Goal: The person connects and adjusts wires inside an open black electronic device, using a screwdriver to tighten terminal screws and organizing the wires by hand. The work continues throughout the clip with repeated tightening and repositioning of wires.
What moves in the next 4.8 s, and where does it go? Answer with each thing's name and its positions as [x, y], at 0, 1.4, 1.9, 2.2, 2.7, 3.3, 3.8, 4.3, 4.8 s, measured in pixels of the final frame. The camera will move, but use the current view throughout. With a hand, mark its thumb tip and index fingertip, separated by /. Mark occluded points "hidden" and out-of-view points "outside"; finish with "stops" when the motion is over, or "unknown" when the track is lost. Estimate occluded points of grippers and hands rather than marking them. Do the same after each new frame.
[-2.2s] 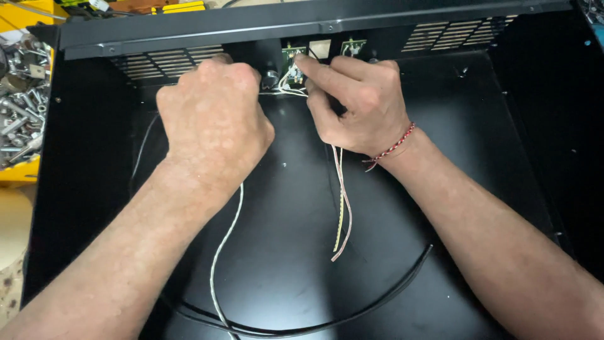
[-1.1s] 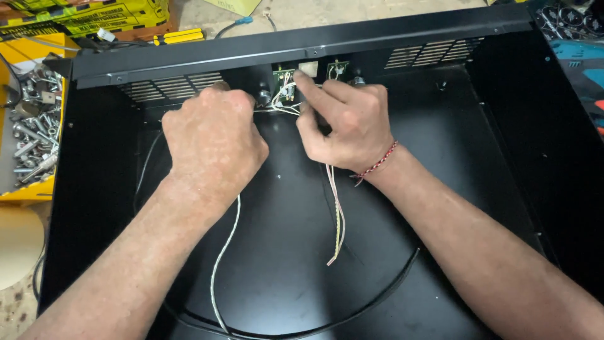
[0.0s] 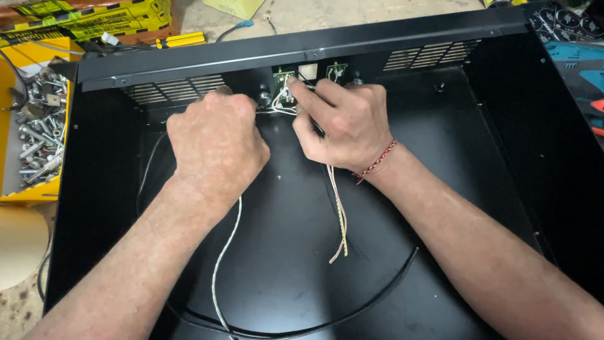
pink and yellow wire bundle: [337, 198] [337, 198] [337, 192] [337, 191] [336, 190] [334, 175] [335, 176] [333, 177] [333, 187]
long white cable: [226, 246] [237, 214] stops
left hand: [235, 137]/[237, 136] [269, 67]/[280, 42] [277, 84]/[272, 50] [274, 80]/[270, 53] [275, 78]/[270, 53] [278, 79]/[268, 47] [279, 79]/[259, 55] [260, 87]/[268, 38] [238, 92]/[267, 41]
right hand: [309, 101]/[289, 86] [317, 103]/[292, 89] [321, 101]/[296, 85] [321, 101]/[296, 85] [320, 107]/[292, 86] [345, 80]/[331, 67] [339, 83]/[327, 72] [335, 84]/[320, 74] [309, 95]/[291, 73]

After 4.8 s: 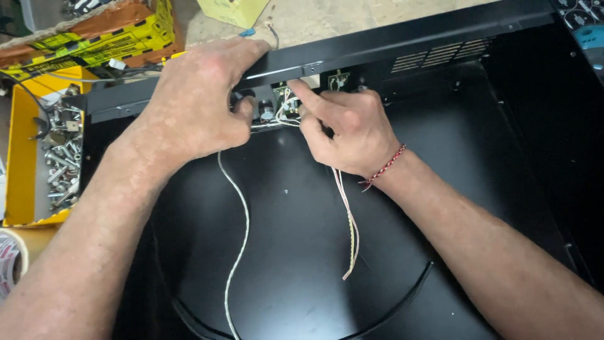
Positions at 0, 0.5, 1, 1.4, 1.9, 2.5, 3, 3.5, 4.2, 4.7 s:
pink and yellow wire bundle: [343, 196] [342, 197] [344, 195] [343, 194] [344, 198] [342, 197] [335, 179] stops
left hand: [240, 108]/[266, 54] [240, 108]/[266, 54] [267, 96]/[259, 69] [261, 103]/[274, 68] [261, 107]/[250, 97] [267, 110]/[248, 96] [275, 108]/[278, 88] outside/[336, 48] outside/[329, 76] [370, 3]/[342, 68]
right hand: [313, 105]/[292, 85] [320, 107]/[292, 84] [318, 116]/[293, 86] [317, 120]/[292, 86] [319, 123]/[292, 87] [316, 127]/[291, 87] [367, 91]/[354, 87] [378, 78]/[370, 83] [342, 68]/[369, 106] [350, 73]/[368, 106]

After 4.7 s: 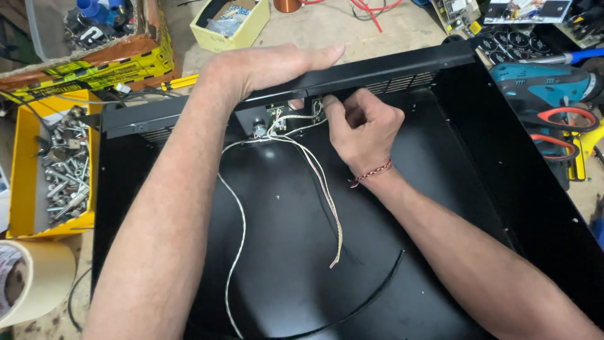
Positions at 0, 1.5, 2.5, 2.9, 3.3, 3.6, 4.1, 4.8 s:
pink and yellow wire bundle: [324, 184] [333, 201] [331, 209] [324, 205] [325, 186] [327, 193] [275, 212] [293, 213]
left hand: [347, 49]/[327, 95] [240, 83]/[223, 85] [235, 187]/[234, 161] [252, 188]/[248, 162] [279, 189]/[273, 158] [284, 189]/[273, 154] [265, 189]/[268, 156] [245, 181]/[268, 155]
right hand: [332, 98]/[348, 125] [312, 136]/[306, 142] [280, 164]/[275, 155] [281, 163]/[276, 151] [329, 117]/[319, 124] [303, 144]/[302, 145] [270, 193]/[283, 188] [279, 165]/[279, 150]

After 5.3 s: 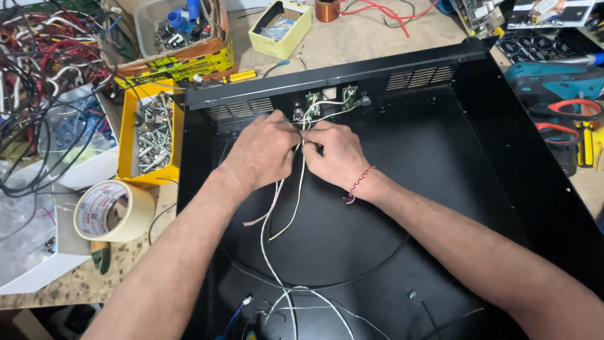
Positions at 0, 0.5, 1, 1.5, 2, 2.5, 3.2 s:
pink and yellow wire bundle: [291, 184] [290, 181] [298, 177] [317, 173] [314, 178] stops
left hand: [287, 150]/[297, 148] [299, 149]/[297, 148] [303, 162]/[299, 153] [296, 148]/[308, 156] [262, 130]/[266, 132] [269, 142]/[281, 136] [289, 142]/[297, 131]
right hand: [310, 143]/[300, 140] [310, 139]/[301, 137] [308, 141]/[306, 149] [322, 130]/[316, 136] [327, 120]/[331, 130] [319, 119]/[329, 128] [314, 119]/[326, 126]

